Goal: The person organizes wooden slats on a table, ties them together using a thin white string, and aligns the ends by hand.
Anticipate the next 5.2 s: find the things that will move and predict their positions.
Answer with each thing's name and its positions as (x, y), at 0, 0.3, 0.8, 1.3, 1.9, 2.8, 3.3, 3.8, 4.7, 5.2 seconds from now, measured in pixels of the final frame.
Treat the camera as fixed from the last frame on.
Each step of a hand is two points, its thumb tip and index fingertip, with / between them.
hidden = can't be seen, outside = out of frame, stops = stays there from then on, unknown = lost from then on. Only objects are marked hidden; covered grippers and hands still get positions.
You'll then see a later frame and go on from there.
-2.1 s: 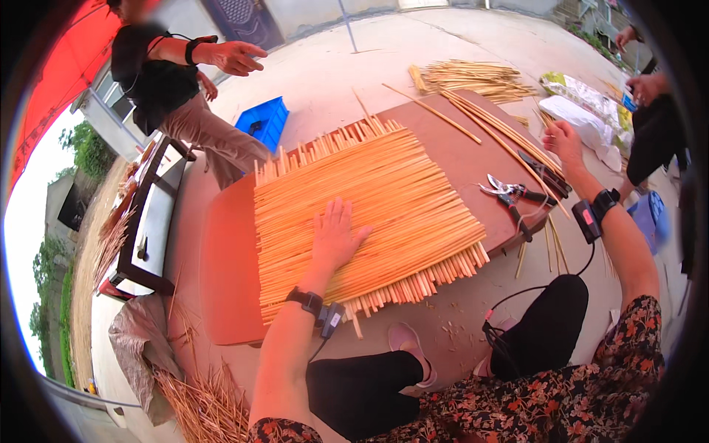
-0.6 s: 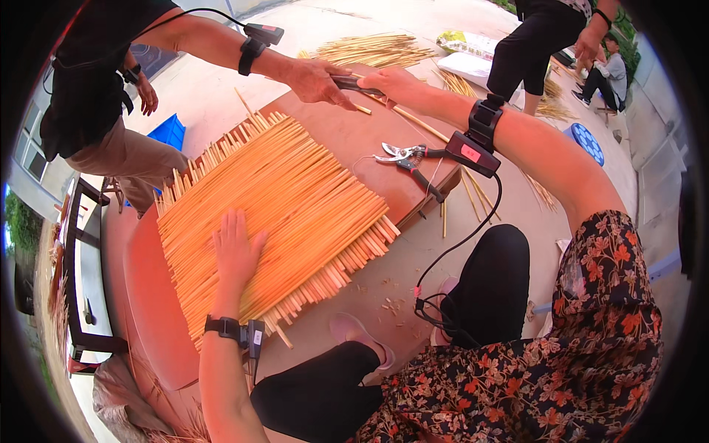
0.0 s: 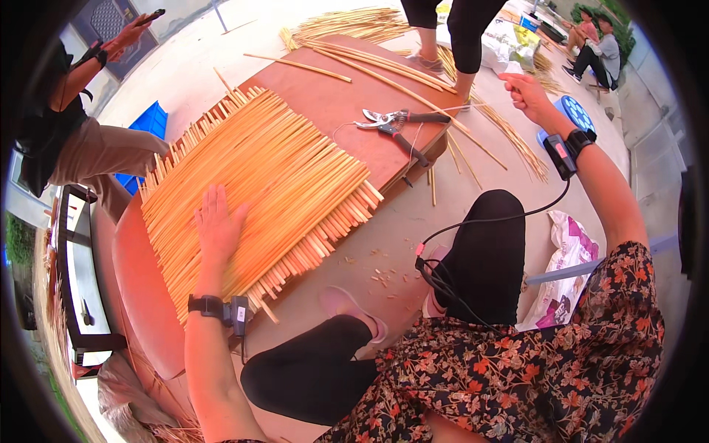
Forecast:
thin white string: (460, 107) (533, 174) hidden hidden hidden hidden hidden hidden hidden hidden
right hand: (507, 79)/(499, 76) (613, 150)/(611, 145) (433, 143)/(426, 138) (321, 165)/(319, 163) (314, 167)/(310, 162) (307, 178)/(300, 167) (306, 181)/(301, 171) (302, 185)/(296, 174) (308, 179)/(301, 168) (309, 176)/(305, 165)

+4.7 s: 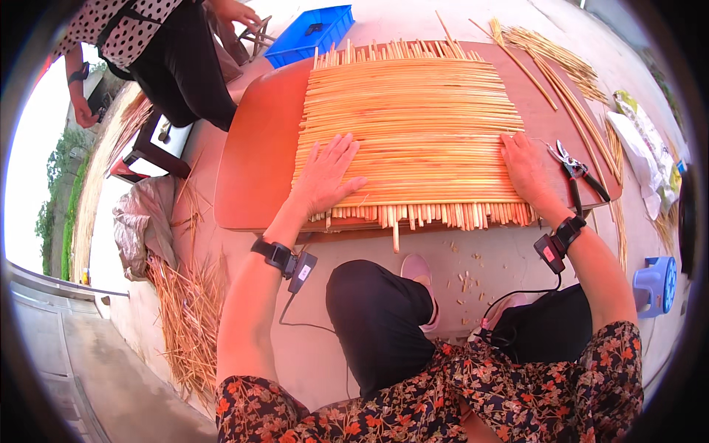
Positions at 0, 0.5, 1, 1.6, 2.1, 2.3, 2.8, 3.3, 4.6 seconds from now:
layered mat of wooden slats: (408, 135) (408, 135) (408, 135) (408, 135) (408, 135) (408, 135) (408, 135) (415, 132) (424, 136)
right hand: (505, 151)/(505, 138) (510, 149)/(509, 138) (517, 148)/(514, 142) (520, 148)/(518, 144) (521, 149)/(517, 146) (524, 151)/(521, 149) (522, 153)/(519, 150) (528, 151)/(525, 146) (543, 208)/(539, 207)

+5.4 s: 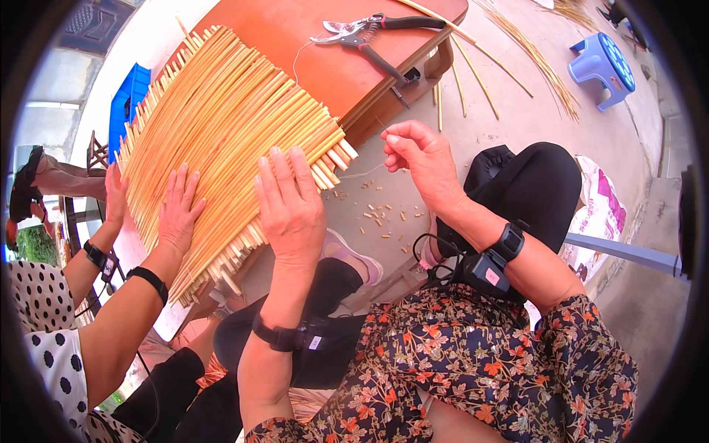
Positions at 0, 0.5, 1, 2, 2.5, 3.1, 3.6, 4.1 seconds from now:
thin white string: (366, 172) (352, 161) hidden hidden hidden hidden hidden hidden
layered mat of wooden slats: (227, 150) (227, 146) (222, 148) (221, 157) (221, 158) (220, 160) (226, 158) (233, 169)
left hand: (300, 180)/(292, 148) (301, 176)/(300, 138) (295, 184)/(294, 141) (299, 181)/(294, 149) (301, 183)/(295, 150) (302, 185)/(294, 151) (301, 190)/(297, 149) (311, 188)/(307, 157)
right hand: (388, 139)/(381, 143) (351, 157)/(346, 157) (350, 157)/(336, 154) (343, 167)/(328, 160) (338, 165)/(326, 163) (339, 165)/(323, 160) (349, 157)/(337, 142) (319, 146)/(321, 136)

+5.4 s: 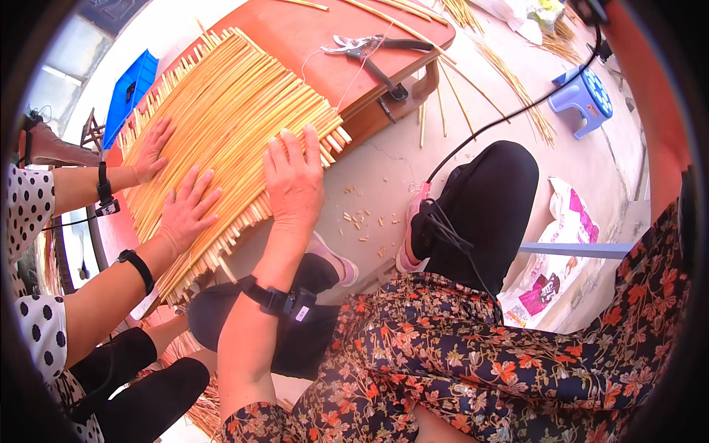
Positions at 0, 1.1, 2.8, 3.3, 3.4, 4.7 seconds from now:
thin white string: (360, 72) (333, 89) (318, 113) (318, 114) (318, 114) (321, 128)

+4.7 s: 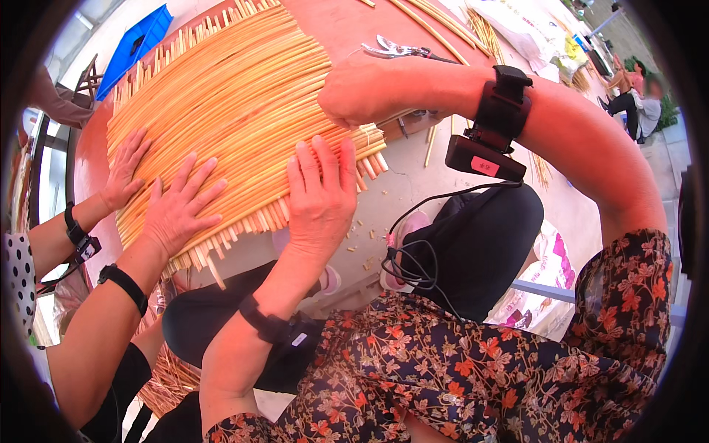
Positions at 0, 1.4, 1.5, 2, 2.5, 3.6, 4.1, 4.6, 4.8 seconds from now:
thin white string: (364, 135) (366, 139) (368, 141) (384, 79) (380, 86) (379, 87) (385, 97) (391, 155) (400, 152)
layered mat of wooden slats: (235, 127) (235, 127) (234, 128) (235, 129) (244, 122) (288, 94) (286, 98) (280, 106) (267, 111)
left hand: (334, 176)/(340, 139) (335, 175)/(340, 138) (336, 176)/(341, 140) (336, 177)/(338, 143) (341, 172)/(347, 143) (347, 158)/(359, 127) (347, 160)/(362, 129) (346, 162)/(358, 131) (338, 166)/(350, 135)
right hand: (357, 116)/(354, 115) (349, 118)/(352, 112) (350, 121)/(353, 116) (349, 140)/(351, 132) (376, 133)/(375, 126) (361, 143)/(360, 134) (424, 134)/(422, 136) (446, 166)/(445, 168) (476, 169)/(476, 166)

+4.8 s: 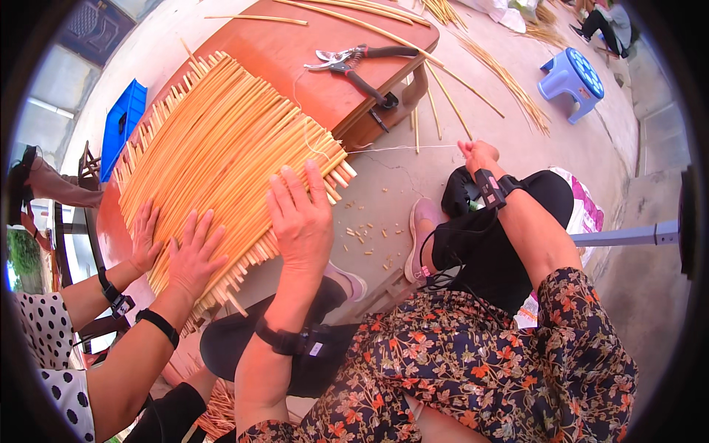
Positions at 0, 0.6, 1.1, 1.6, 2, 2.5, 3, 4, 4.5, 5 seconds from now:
thin white string: (393, 148) (330, 147) (315, 145) (315, 145) (316, 145) (319, 140) (322, 140) (320, 145) stops
right hand: (474, 142)/(474, 139) (403, 131)/(405, 134) (332, 135)/(333, 134) (328, 136)/(326, 132) (333, 133)/(332, 133) (332, 129)/(331, 127) (350, 121)/(350, 117) (336, 131)/(336, 127) (335, 132)/(334, 128) (332, 130)/(330, 129)

